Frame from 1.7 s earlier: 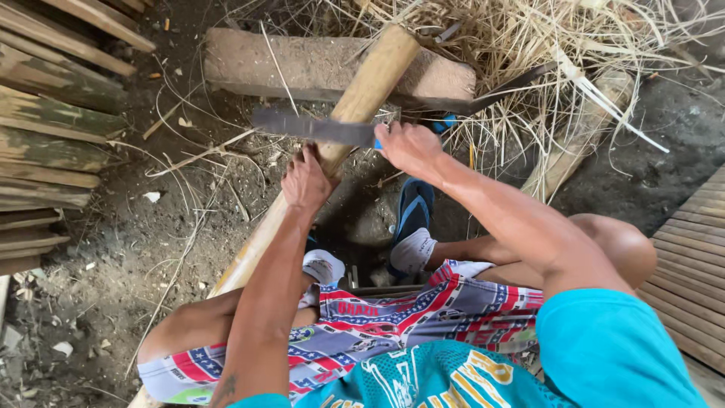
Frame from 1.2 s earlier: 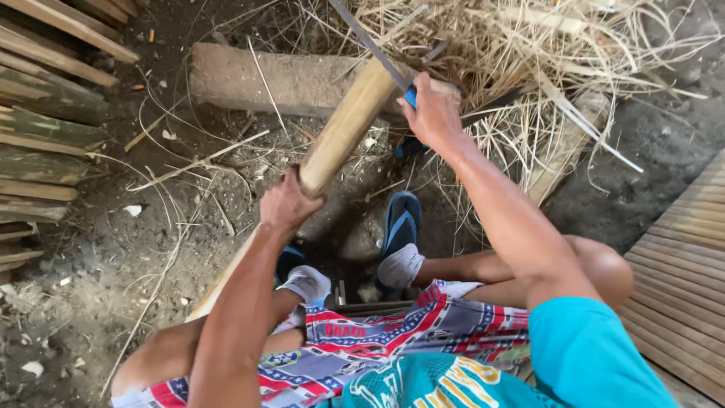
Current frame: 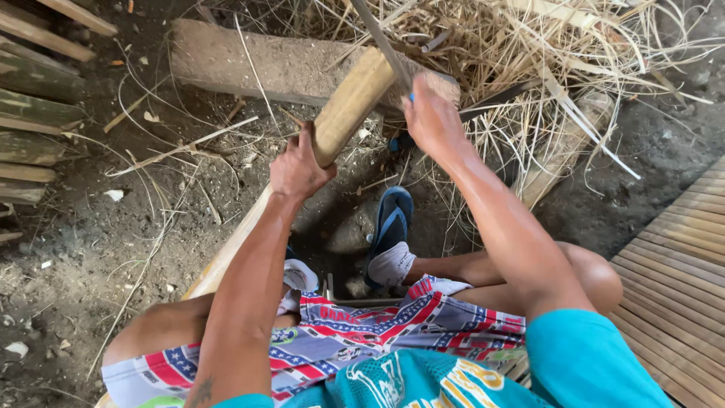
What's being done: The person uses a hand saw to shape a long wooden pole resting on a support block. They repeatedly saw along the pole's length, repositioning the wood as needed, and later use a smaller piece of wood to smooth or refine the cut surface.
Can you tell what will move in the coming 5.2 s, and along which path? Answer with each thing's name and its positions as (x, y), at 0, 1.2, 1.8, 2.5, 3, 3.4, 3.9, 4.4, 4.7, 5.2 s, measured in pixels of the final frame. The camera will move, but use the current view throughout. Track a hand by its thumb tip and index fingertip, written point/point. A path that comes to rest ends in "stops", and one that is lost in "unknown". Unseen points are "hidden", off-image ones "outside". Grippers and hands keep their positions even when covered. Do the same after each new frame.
long bamboo pole: (252, 227) (276, 216) (275, 212) (250, 216) (241, 218) (231, 221) (220, 229) (230, 229) (241, 217) (234, 226)
blunt-tipped machete with blue handle: (394, 63) (397, 52) (394, 51) (386, 49) (387, 54) (392, 84) (393, 90) (385, 54) (387, 60) (384, 61)
left hand: (334, 169)/(306, 122) (334, 167)/(318, 120) (333, 163)/(321, 122) (341, 157)/(310, 113) (341, 148)/(315, 106) (330, 140)/(305, 93) (330, 142)/(309, 100) (345, 154)/(335, 122) (341, 149)/(316, 105) (346, 152)/(318, 108)
right hand: (406, 101)/(417, 95) (403, 95)/(416, 89) (397, 90)/(413, 84) (389, 85)/(402, 80) (394, 96)/(406, 92) (405, 135)/(418, 130) (403, 139)/(417, 132) (389, 98)/(404, 92) (395, 111)/(408, 103) (390, 107)/(404, 103)

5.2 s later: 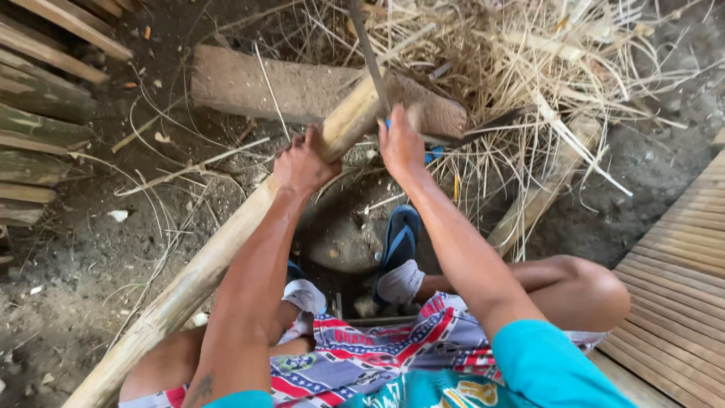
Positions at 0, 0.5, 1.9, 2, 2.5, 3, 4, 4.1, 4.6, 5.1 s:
long bamboo pole: (230, 238) (223, 237) (229, 241) (225, 243) (218, 245) (226, 238) (195, 192) stops
blunt-tipped machete with blue handle: (375, 77) (373, 74) (359, 89) (365, 108) (350, 99) (348, 88) (494, 133) (491, 133) (471, 135) (471, 135)
pointed machete with blue-and-black grip: (470, 136) (470, 136) (470, 136) (470, 136) (470, 136) (470, 136) (470, 136) (470, 136) (485, 130) (525, 126)
left hand: (340, 163)/(312, 122) (336, 157)/(314, 128) (334, 165)/(305, 119) (330, 161)/(299, 118) (324, 160)/(306, 120) (320, 161)/(319, 124) (398, 176)/(401, 152) (397, 176)/(402, 151) (415, 178)/(406, 162) (449, 166)/(438, 129)
right hand: (382, 120)/(395, 116) (379, 116)/(392, 110) (366, 128)/(378, 125) (377, 152)/(389, 147) (362, 140)/(373, 133) (357, 119)/(372, 117) (461, 168)/(491, 154) (458, 172)/(483, 160) (516, 177)/(548, 180) (493, 192)/(504, 187)

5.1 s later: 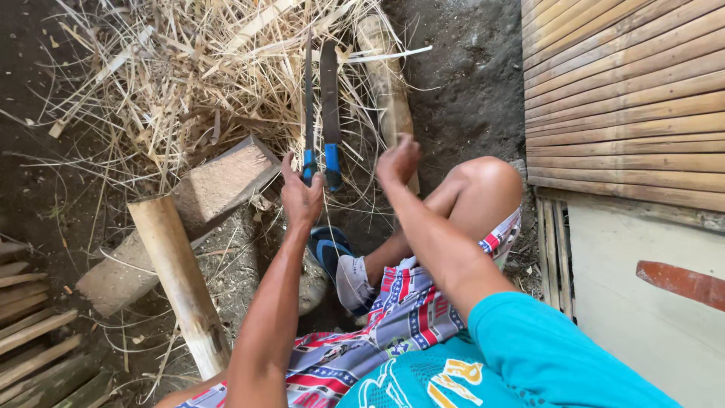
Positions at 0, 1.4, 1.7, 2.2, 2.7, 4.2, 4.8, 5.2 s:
pointed machete with blue-and-black grip: (309, 119) (335, 164) (233, 247) (109, 387) (74, 370) outside (31, 333) (119, 333)
short bamboo club: (391, 102) (398, 93) (273, 138) (199, 234) (202, 205) (87, 158) (153, 132) (236, 162)
left hand: (318, 176)/(287, 154) (336, 203)/(312, 185) (267, 261)/(233, 247) (172, 351)/(136, 355) (137, 351)/(120, 331) (132, 318)/(98, 308) (132, 329)/(104, 313) (208, 314)/(166, 298)
right hand: (391, 151)/(396, 140) (383, 143)/(377, 136) (282, 183)/(281, 171) (223, 279)/(230, 264) (220, 253)/(235, 233) (116, 190)/(137, 171) (172, 177)/(182, 144) (256, 201)/(263, 192)

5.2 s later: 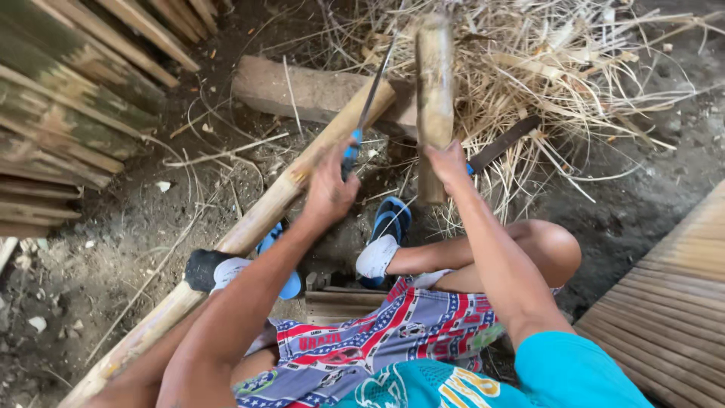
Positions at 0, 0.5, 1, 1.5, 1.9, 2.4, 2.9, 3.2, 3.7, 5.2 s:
pointed machete with blue-and-black grip: (362, 118) (382, 142) (378, 142) (379, 144) (379, 144) (375, 144) (402, 145) (395, 113) (307, 99) (318, 132)
short bamboo club: (435, 108) (424, 141) (417, 142) (416, 142) (416, 144) (424, 126) (393, 88) (435, 90) (418, 51) (327, 69)
left hand: (352, 174)/(349, 135) (377, 208)/(374, 169) (375, 209)/(369, 170) (376, 211)/(371, 170) (377, 212)/(370, 171) (375, 210)/(368, 169) (439, 218)/(439, 178) (401, 119)/(404, 96) (329, 89)/(327, 80) (389, 176)/(392, 164)
right hand: (425, 144)/(429, 144) (422, 178)/(442, 171) (418, 181)/(439, 177) (418, 182)/(437, 177) (416, 184)/(436, 178) (420, 172)/(433, 164) (418, 159)/(431, 132) (431, 139)/(451, 125) (404, 96)/(431, 76) (359, 130)/(372, 94)

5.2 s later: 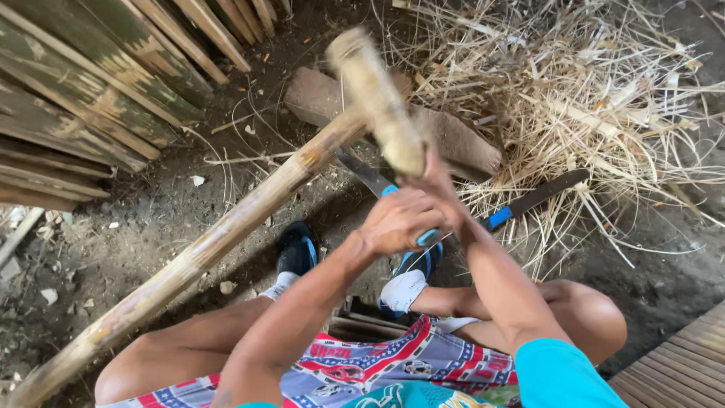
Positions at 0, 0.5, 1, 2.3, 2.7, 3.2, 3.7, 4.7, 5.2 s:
pointed machete with blue-and-black grip: (374, 181) (323, 176) (297, 181) (341, 97) (368, 96) (339, 100) (335, 97) (250, 177) (336, 113)
short bamboo club: (385, 113) (351, 143) (313, 149) (449, 117) (428, 117) (521, 75) (455, 113) (312, 190) (416, 144)
left hand: (435, 237)/(441, 227) (362, 230)/(360, 221) (338, 203)/(333, 201) (241, 32)/(263, 53) (312, 42)/(320, 46) (273, 68)/(277, 78) (307, 29)/(306, 41) (207, 119)/(216, 127) (290, 43)/(302, 66)
right hand: (405, 176)/(424, 144) (373, 199)/(386, 166) (341, 203)/(348, 162) (430, 174)/(476, 142) (421, 169)/(459, 131) (488, 108)/(505, 94) (459, 149)/(470, 135) (324, 219)/(328, 201) (414, 180)/(424, 170)

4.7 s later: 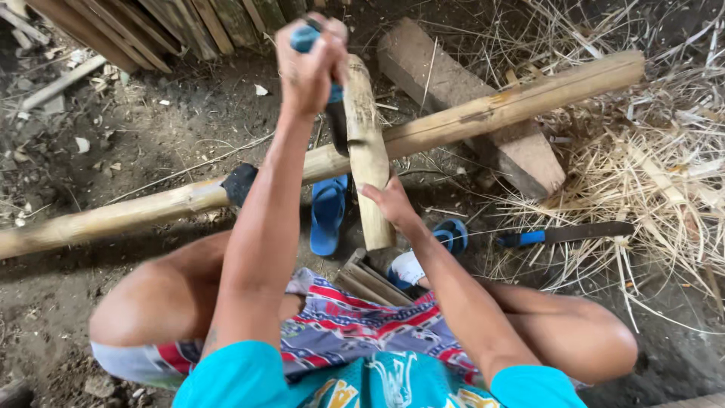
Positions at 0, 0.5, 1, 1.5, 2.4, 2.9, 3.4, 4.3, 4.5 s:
pointed machete with blue-and-black grip: (336, 108) (439, 82) (476, 71) (402, 63) (347, 115) (419, 76) (461, 101) (371, 85) (339, 87)
short bamboo club: (366, 147) (483, 146) (487, 127) (618, 108) (360, 159) (507, 145) (475, 153) (446, 132) (568, 117)
left hand: (325, 29)/(328, 43) outside/(431, 19) outside/(493, 5) outside/(360, 5) (384, 64)/(383, 75) outside/(379, 4) (488, 56)/(482, 66) (334, 7)/(335, 28) (274, 21)/(286, 46)
right hand: (368, 180)/(375, 165) (466, 179)/(477, 173) (501, 158)/(511, 149) (548, 130)/(562, 127) (356, 185)/(367, 169) (479, 184)/(504, 169) (466, 181)/(475, 167) (447, 171)/(458, 162) (548, 149)/(557, 139)

